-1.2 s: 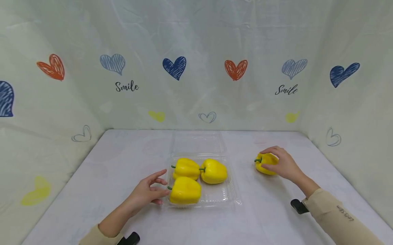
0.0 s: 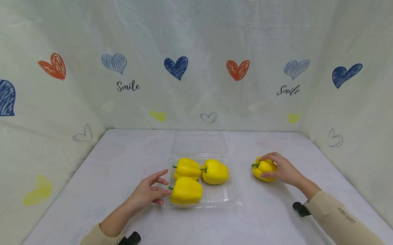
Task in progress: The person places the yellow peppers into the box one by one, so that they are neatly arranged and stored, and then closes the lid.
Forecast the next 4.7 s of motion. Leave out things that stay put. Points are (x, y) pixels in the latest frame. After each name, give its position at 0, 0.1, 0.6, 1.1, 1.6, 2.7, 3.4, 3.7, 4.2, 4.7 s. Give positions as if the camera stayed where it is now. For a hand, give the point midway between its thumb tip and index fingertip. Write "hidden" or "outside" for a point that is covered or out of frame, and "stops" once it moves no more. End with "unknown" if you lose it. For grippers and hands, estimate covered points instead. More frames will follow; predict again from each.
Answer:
yellow bell pepper: (265, 169) (264, 169) (259, 170) (251, 171) (242, 172) (221, 186) (218, 190) stops
left hand: (167, 182) (167, 182) (167, 182) (167, 182) (167, 182) (167, 182) (167, 182) (167, 182) (167, 182) (165, 169)
right hand: (260, 170) (259, 170) (254, 172) (246, 174) (236, 177) (214, 190) (216, 192) (216, 197) (217, 191) (227, 163)

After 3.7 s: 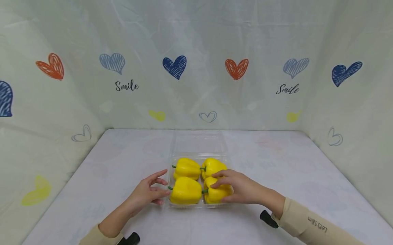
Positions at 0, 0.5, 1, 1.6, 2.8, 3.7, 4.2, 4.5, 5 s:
clear plastic clamshell box lid: (199, 142) (199, 142) (199, 142) (199, 142) (199, 141) (199, 131) (201, 141) (202, 160) (202, 177)
left hand: (166, 182) (166, 182) (165, 169) (164, 156) (170, 154) (168, 152) (166, 155) (163, 157) (166, 171)
right hand: (215, 197) (216, 190) (226, 163) (226, 156) (224, 153) (229, 147) (235, 148) (236, 154) (231, 168)

